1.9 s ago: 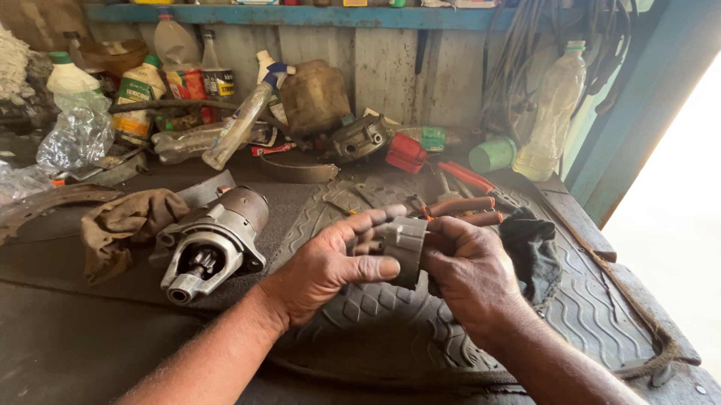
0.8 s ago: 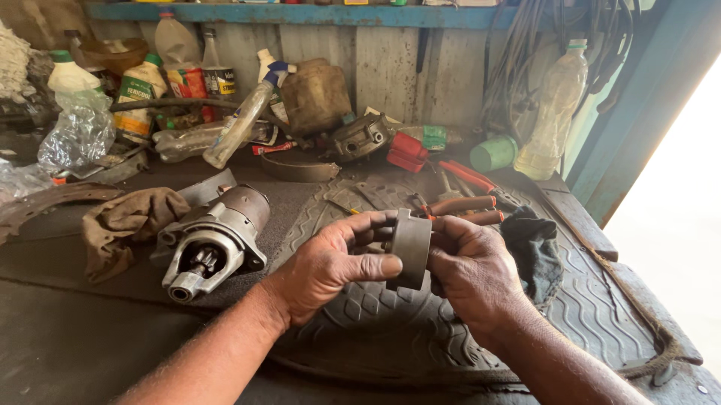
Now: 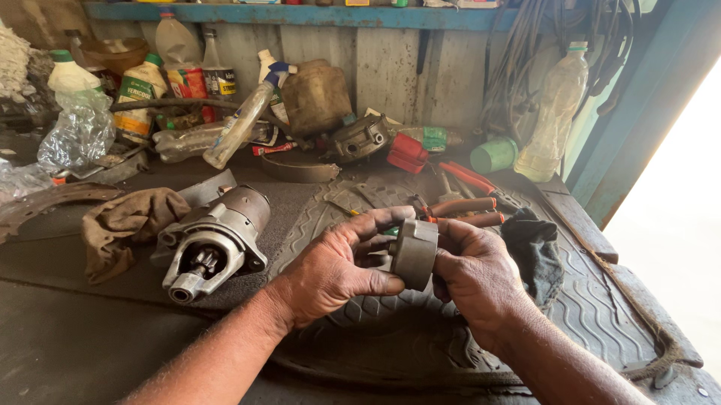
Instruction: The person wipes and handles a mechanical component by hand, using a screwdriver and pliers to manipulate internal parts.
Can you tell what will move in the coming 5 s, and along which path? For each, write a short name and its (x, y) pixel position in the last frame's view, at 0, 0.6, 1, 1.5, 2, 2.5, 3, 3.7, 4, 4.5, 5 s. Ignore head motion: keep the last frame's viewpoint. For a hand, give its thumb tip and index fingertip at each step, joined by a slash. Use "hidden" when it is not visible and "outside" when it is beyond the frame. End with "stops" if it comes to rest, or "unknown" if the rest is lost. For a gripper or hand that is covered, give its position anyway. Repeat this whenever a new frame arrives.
left hand: (400, 291)/(415, 216) (390, 244)/(411, 255) (397, 266)/(407, 228) (402, 284)/(408, 221) (392, 249)/(405, 251) (398, 256)/(412, 241) (400, 276)/(407, 218) (398, 296)/(415, 207) (377, 228)/(407, 229) (397, 274)/(407, 225) (371, 228)/(404, 233)

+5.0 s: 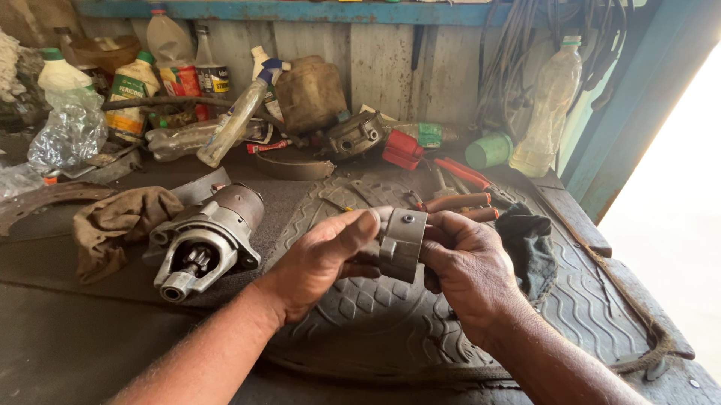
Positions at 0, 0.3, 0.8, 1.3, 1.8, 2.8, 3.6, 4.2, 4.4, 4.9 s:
round metal starter motor end cap: (400, 243) (401, 248) (409, 241) (409, 251) (397, 248) (404, 243) (404, 243) (403, 240) (363, 202) (391, 260)
left hand: (366, 223)/(400, 229) (385, 237)/(398, 239) (391, 266)/(400, 208) (396, 266)/(405, 225) (372, 217)/(396, 246) (377, 226)/(396, 217) (379, 234)/(390, 212) (385, 245)/(398, 206) (345, 207)/(362, 181) (390, 298)/(400, 199)
right hand: (411, 244)/(402, 231) (409, 247)/(402, 235) (413, 242)/(408, 231) (412, 250)/(401, 232) (411, 250)/(402, 241) (411, 244)/(405, 233) (413, 244)/(405, 233) (410, 242)/(401, 236) (425, 231)/(415, 228) (437, 236)/(428, 207)

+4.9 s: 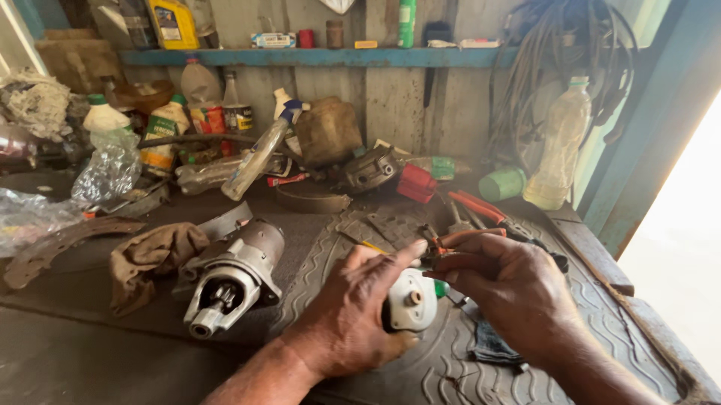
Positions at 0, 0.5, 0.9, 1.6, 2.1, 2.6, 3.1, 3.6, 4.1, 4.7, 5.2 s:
round metal starter motor end cap: (410, 300) (410, 303) (411, 305) (410, 305) (407, 311) (403, 272) (405, 287) (397, 288) (406, 262) (408, 285) (366, 262)
reddish-brown piece of sandpaper: (442, 263) (445, 287) (435, 297) (447, 291) (452, 290) (447, 272) (446, 284) (444, 285) (448, 265) (446, 278) (391, 346)
left hand: (410, 338)/(417, 241) (412, 345)/(414, 234) (418, 339)/(414, 230) (415, 351)/(411, 274) (418, 363)/(413, 273) (361, 254)/(382, 251) (413, 322)/(410, 255) (380, 271)/(400, 280) (395, 295)/(383, 223) (408, 317)/(409, 256) (332, 230)/(367, 242)
right hand: (454, 276)/(444, 246) (453, 298)/(442, 282) (440, 302)/(435, 291) (440, 301)/(436, 282) (444, 304)/(439, 286) (443, 282)/(440, 268) (438, 291)/(435, 288) (435, 298)/(429, 273) (442, 281)/(437, 274) (443, 284)/(438, 281) (401, 351)/(389, 341)

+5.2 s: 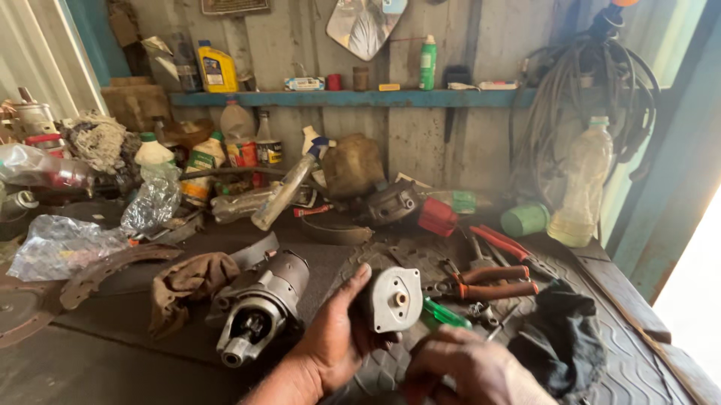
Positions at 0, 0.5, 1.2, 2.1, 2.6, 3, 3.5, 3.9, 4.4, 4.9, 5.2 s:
round metal starter motor end cap: (393, 299) (397, 299) (398, 304) (410, 329) (368, 275) (382, 285) (403, 309) (411, 323) (395, 303) (414, 323) (411, 333)
dark blue-grey rag: (558, 340) (547, 347) (531, 358) (420, 316) (492, 338) (433, 361) (417, 339) (417, 341) (502, 316) (437, 303) (430, 313)
left hand: (361, 267)/(394, 279) (365, 267)/(400, 284) (368, 270)/(398, 291) (409, 290)/(436, 320) (333, 251)/(379, 262) (340, 256)/(386, 267) (375, 268)/(411, 294) (402, 285)/(432, 307) (363, 263)/(408, 289) (394, 282)/(425, 311) (401, 285)/(425, 327)
right hand: (428, 392)/(417, 381) (566, 325)/(575, 323) (557, 361)/(547, 340) (439, 336)/(442, 328) outside/(388, 404) (459, 350)/(461, 336) (450, 335)/(447, 312) (434, 335)/(435, 317) (571, 277)/(560, 265) (462, 331)/(452, 301) (431, 357)/(424, 336)

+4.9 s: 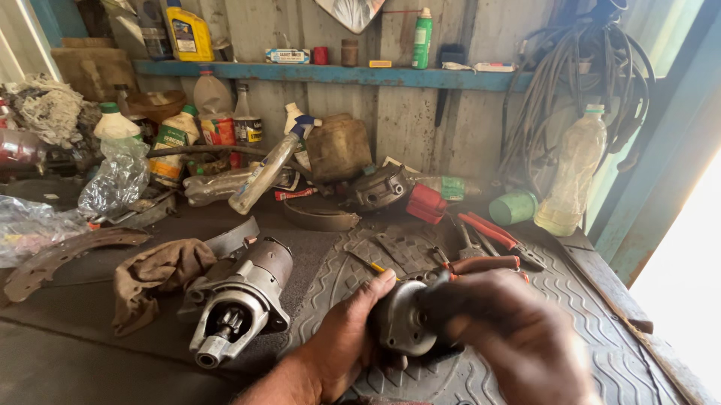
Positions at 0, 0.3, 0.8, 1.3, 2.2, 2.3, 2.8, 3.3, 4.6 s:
round metal starter motor end cap: (404, 318) (401, 328) (403, 333) (394, 315) (425, 338) (425, 336) (424, 333) (414, 333) (411, 329)
dark blue-grey rag: (448, 313) (442, 326) (456, 334) (482, 312) (572, 300) (570, 301) (531, 314) (510, 327) (510, 326)
left hand: (384, 274)/(416, 305) (392, 278)/(416, 321) (394, 280)/(417, 321) (365, 270)/(395, 296) (425, 376)/(444, 276) (425, 379)/(438, 273) (427, 382)/(428, 266) (417, 378)/(416, 261) (430, 368)/(407, 249)
right hand: (457, 329)/(448, 297) (423, 355)/(416, 334) (429, 336)/(433, 320) (500, 286)/(498, 269) (617, 269)/(615, 255) (612, 270)/(609, 256) (536, 277)/(520, 267) (425, 375)/(405, 340) (434, 388)/(412, 304)

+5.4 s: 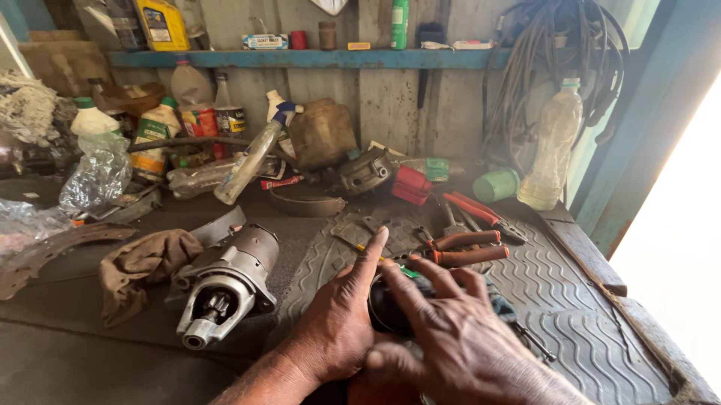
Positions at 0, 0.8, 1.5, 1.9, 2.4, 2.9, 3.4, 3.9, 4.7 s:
dark blue-grey rag: (487, 299) (484, 303) (489, 304) (489, 305) (515, 279) (500, 292) (486, 290) (423, 277) (485, 303)
left hand: (408, 339)/(376, 227) (400, 333)/(375, 225) (407, 332)/(375, 226) (409, 342)/(376, 225) (391, 335)/(396, 238) (387, 364)/(396, 260) (389, 351)/(385, 254) (400, 355)/(385, 274) (392, 346)/(389, 268)
right hand: (372, 361)/(393, 262) (375, 384)/(382, 273) (376, 364)/(393, 263) (394, 342)/(394, 275) (550, 222)/(561, 208) (510, 246)/(517, 221) (500, 267)/(490, 234) (418, 299)/(418, 252) (351, 364)/(382, 276)

